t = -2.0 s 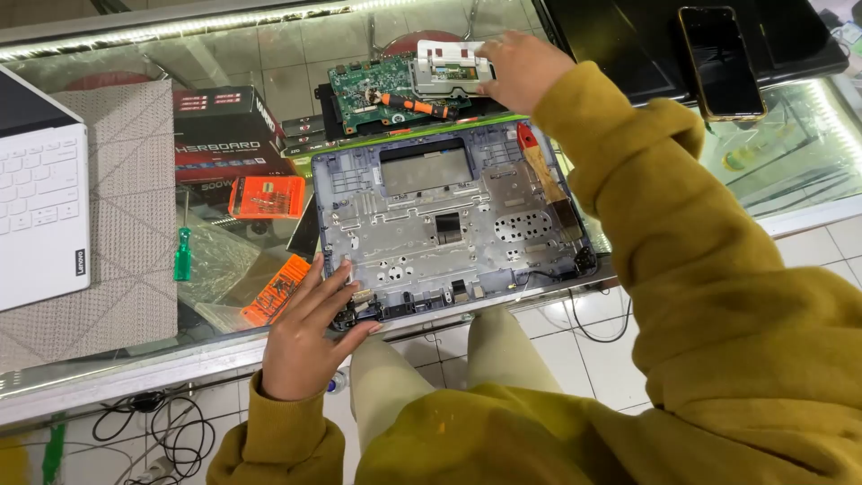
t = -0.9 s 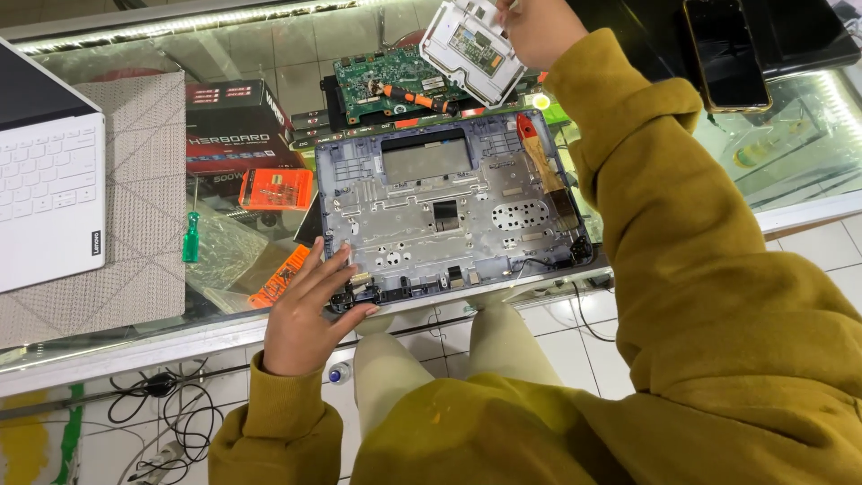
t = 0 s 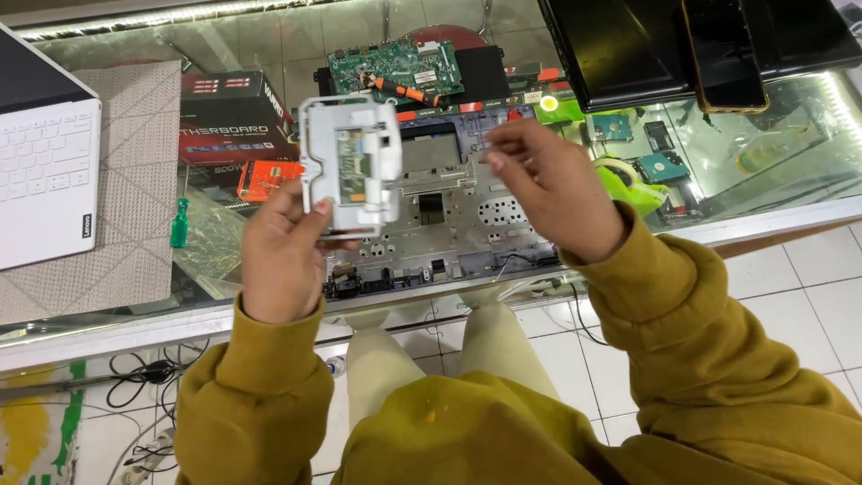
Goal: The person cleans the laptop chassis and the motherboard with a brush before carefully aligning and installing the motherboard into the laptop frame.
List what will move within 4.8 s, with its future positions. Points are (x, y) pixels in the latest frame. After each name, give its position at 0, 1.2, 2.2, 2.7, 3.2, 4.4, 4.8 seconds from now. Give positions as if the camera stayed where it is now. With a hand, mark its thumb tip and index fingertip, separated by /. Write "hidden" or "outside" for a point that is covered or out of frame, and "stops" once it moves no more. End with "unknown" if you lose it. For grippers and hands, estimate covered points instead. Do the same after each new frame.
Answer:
silver touchpad module with metal bracket: (352, 166) (342, 200) (347, 201) (348, 200) (347, 201) (338, 194) (337, 194)
wooden brush with red-tipped handle: (516, 124) (552, 155) (512, 174) (580, 131) (511, 112) hidden (505, 107)
left hand: (325, 205)/(326, 177) (416, 200)/(413, 197) (416, 217)/(421, 212) (418, 215)/(425, 205) (361, 235)/(312, 198) (338, 242)/(291, 199) (324, 237)/(295, 199)
right hand: (492, 158)/(488, 139) (541, 164)/(537, 146) (495, 179)/(493, 180) (566, 125)/(571, 123) (531, 125)/(504, 110) (399, 110)/(401, 66) (469, 65)/(482, 52)

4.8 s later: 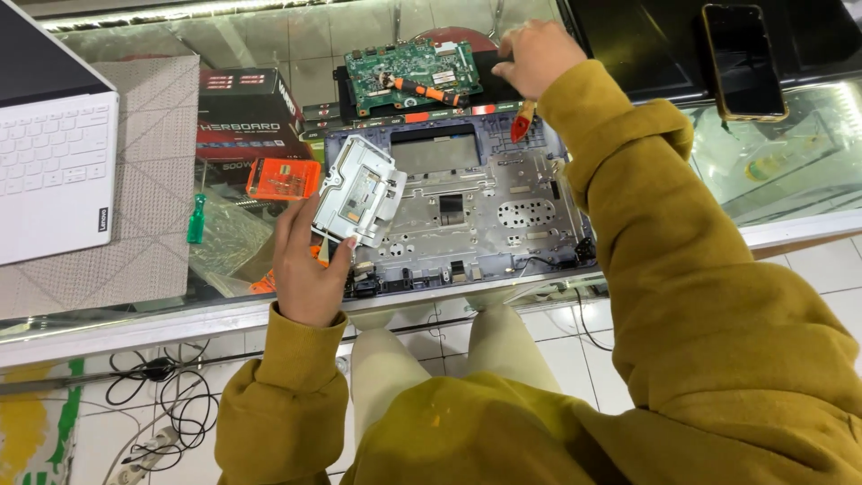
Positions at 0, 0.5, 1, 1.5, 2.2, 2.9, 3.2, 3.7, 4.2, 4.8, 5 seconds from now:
silver touchpad module with metal bracket: (360, 193) (367, 195) (372, 186) (377, 178) (379, 181) (383, 182) hidden hidden hidden (363, 193) (363, 193)
green laptop motherboard: (411, 74) (411, 74) (411, 74) (405, 73) (412, 70) (438, 11) (446, 110) (377, 202) (398, 212) (481, 235) (476, 244)
wooden brush with red-tipped handle: (527, 110) (542, 99) (558, 86) (575, 74) (575, 74) (575, 74) (555, 87) (527, 107) (589, 100) (488, 320) (558, 269)
orange and black screwdriver: (426, 92) (434, 81) (426, 129) (378, 173) (379, 178) (378, 180) hidden hidden hidden (376, 185) (376, 185)
left hand: (346, 236)/(318, 197) (352, 238)/(323, 200) (404, 164)/(395, 144) (366, 208)/(348, 198) (369, 207)/(354, 197) (375, 209)/(354, 191) (379, 165)/(325, 119) (313, 231)/(315, 240) (348, 263)/(346, 263) (440, 281)/(444, 266) (434, 282)/(439, 258)
right hand: (491, 67)/(504, 55) (458, 77)/(464, 78) (465, 83)/(459, 77) (414, 97)/(430, 30) (447, 33)/(438, 19) outside (490, 75)/(486, 60) (547, 120)/(514, 104) (576, 103)/(588, 89) (477, 336)/(484, 324) (550, 275)/(554, 262)

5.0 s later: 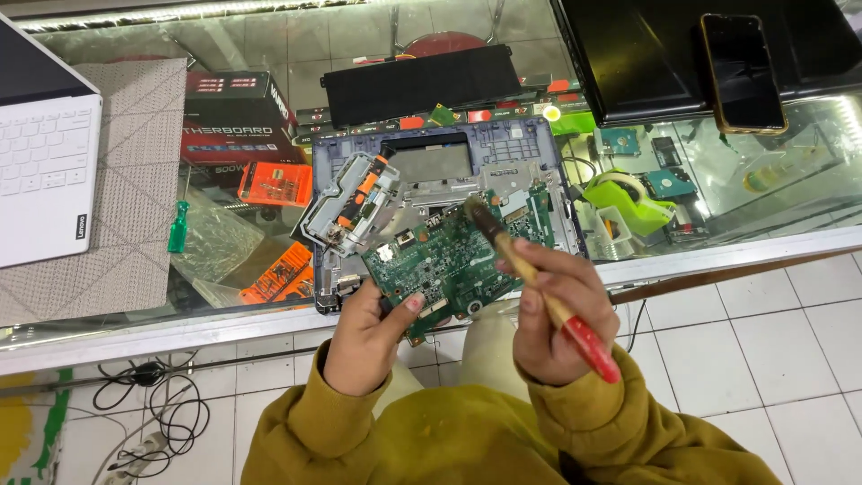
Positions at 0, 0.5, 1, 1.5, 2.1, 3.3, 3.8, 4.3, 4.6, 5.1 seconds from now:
green laptop motherboard: (461, 256) (449, 239) (456, 244) (438, 214) (453, 227) (387, 172) (510, 200) (437, 174) (434, 168) (428, 157)
wooden brush with red-tipped handle: (541, 286) (489, 320) (519, 304) (443, 369) (458, 336) (618, 228) (596, 232) (592, 226) (545, 273) (573, 243)
left hand: (416, 295)/(422, 270) (399, 277)/(405, 256) (403, 275)/(411, 253) (371, 248)/(364, 283) (362, 233)/(403, 268) (325, 264)/(342, 262) (480, 356)/(447, 266) (381, 253)/(391, 245) (378, 239)/(392, 235) (383, 264)/(392, 264)
right hand: (532, 292)/(536, 279) (478, 346)/(478, 325) (504, 312)/(508, 300) (436, 370)/(413, 345) (447, 347)/(442, 336) (622, 231)/(625, 218) (566, 224)/(585, 210) (616, 234)/(601, 219) (577, 266)/(558, 261) (599, 244)/(593, 240)

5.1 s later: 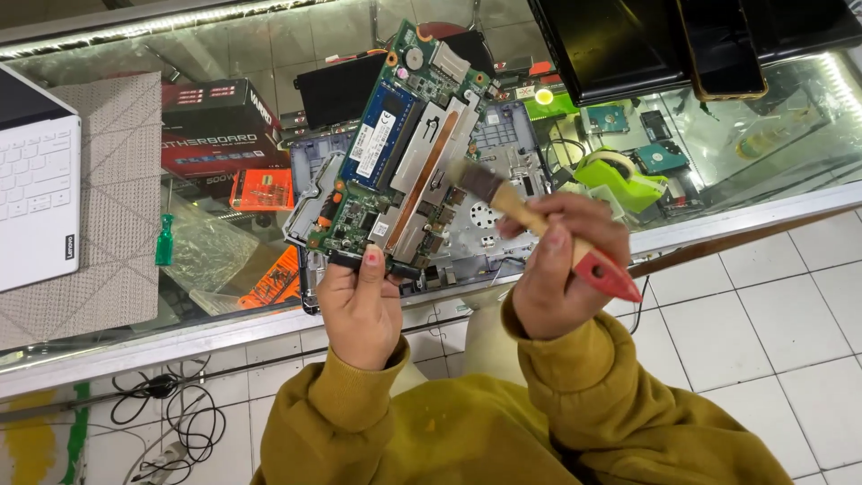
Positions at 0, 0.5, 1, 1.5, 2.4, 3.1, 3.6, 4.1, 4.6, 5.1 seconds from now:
green laptop motherboard: (400, 155) (389, 150) (382, 155) (377, 153) (370, 166) (405, 191) (422, 206) (434, 222) (429, 233) (399, 222)
wooden brush with red-tipped handle: (543, 228) (524, 245) (497, 279) (501, 261) (449, 329) (474, 244) (426, 299) (438, 314) (512, 243) (532, 237)
left hand: (365, 265)/(374, 264) (360, 255)/(368, 247) (358, 264)/(365, 254) (347, 257)/(352, 241) (335, 246)/(341, 237) (357, 266)/(365, 263) (361, 274)/(371, 272) (394, 279)/(398, 283) (364, 292)/(374, 287) (340, 293)/(347, 294)
right hand: (563, 227)/(559, 224) (532, 241)/(528, 236) (498, 272)/(493, 270) (521, 253)/(519, 250) (444, 348)/(439, 337) (502, 232)/(502, 229) (436, 303)/(438, 301) (450, 307)/(450, 302) (550, 224)/(550, 225) (577, 201)/(585, 205)

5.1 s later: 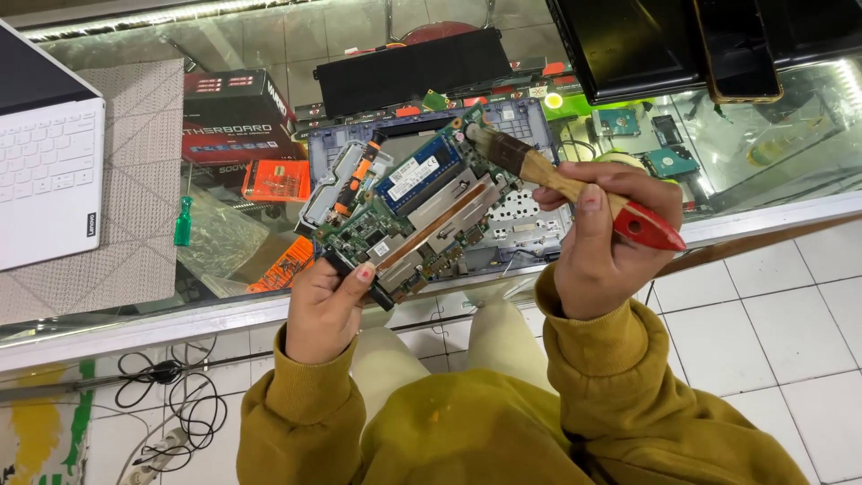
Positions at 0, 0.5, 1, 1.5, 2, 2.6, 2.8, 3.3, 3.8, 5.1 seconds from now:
green laptop motherboard: (414, 209) (388, 171) (406, 183) (316, 182) (310, 183) (377, 164) (410, 162) (399, 100) (290, 76) (376, 108)
wooden brush with red-tipped handle: (575, 189) (562, 218) (495, 230) (536, 136) (564, 116) (520, 132) stops
orange and black screwdriver: (356, 179) (356, 179) (356, 179) (356, 179) (356, 179) (356, 179) (356, 179) (356, 179) (319, 185) (390, 201)
left hand: (352, 276)/(359, 277) (338, 249)/(342, 250) (364, 248)/(371, 250) (271, 252)/(275, 247) (271, 242)/(275, 243) (343, 207)/(360, 186) (355, 201)/(385, 198) (293, 146)/(303, 125) (215, 133)/(212, 114) (329, 113)/(325, 104)
right hand: (598, 185)/(605, 189) (568, 226)/(576, 227) (500, 243)/(501, 238) (572, 146)/(574, 148) (587, 149)/(568, 132) (551, 74)/(511, 85) (507, 106)/(495, 82) (509, 98)/(511, 53) (391, 165)/(354, 151) (431, 191)/(416, 179)

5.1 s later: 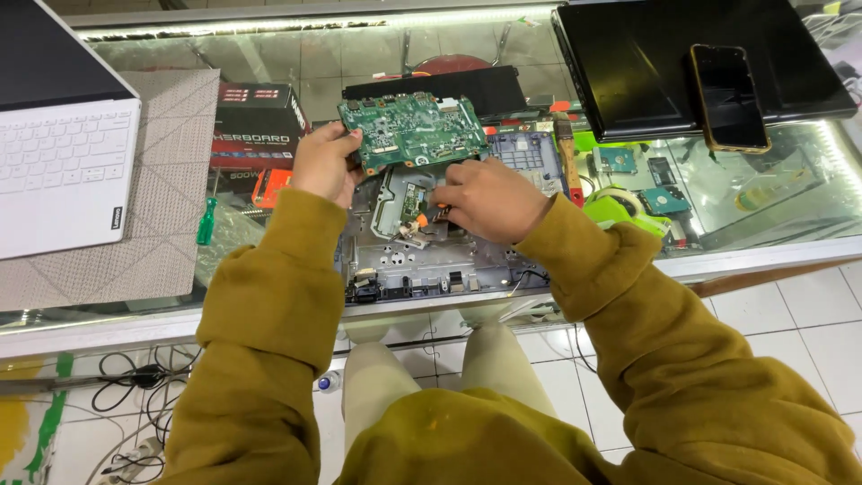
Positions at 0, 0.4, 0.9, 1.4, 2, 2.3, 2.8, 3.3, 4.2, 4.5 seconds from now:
silver touchpad module with metal bracket: (403, 206) (411, 198) (417, 194) (410, 178) (347, 192) (330, 200) (339, 210) (331, 151) (401, 92) (400, 100)
green laptop motherboard: (412, 131) (423, 123) (427, 118) stops
orange and black screwdriver: (434, 216) (439, 209) (438, 206) (480, 209) (451, 118) (449, 115) (439, 127) (432, 112) (488, 83) (499, 91)
left hand: (359, 132)/(354, 123) (366, 121)/(349, 119) (410, 197)/(399, 174) (374, 186)/(371, 151) (338, 228)/(311, 213) (328, 239)/(295, 234) (335, 245)/(302, 238) (323, 186)/(304, 166) (392, 104)/(380, 116) (379, 120)/(358, 113)
right hand: (450, 211)/(436, 199) (457, 205)/(446, 196) (460, 199)/(453, 193) (492, 203)/(481, 200) (474, 123)/(477, 127) (470, 121)/(474, 121) (442, 145)/(457, 122) (430, 120)/(454, 116) (515, 101)/(509, 111) (514, 113)/(528, 91)

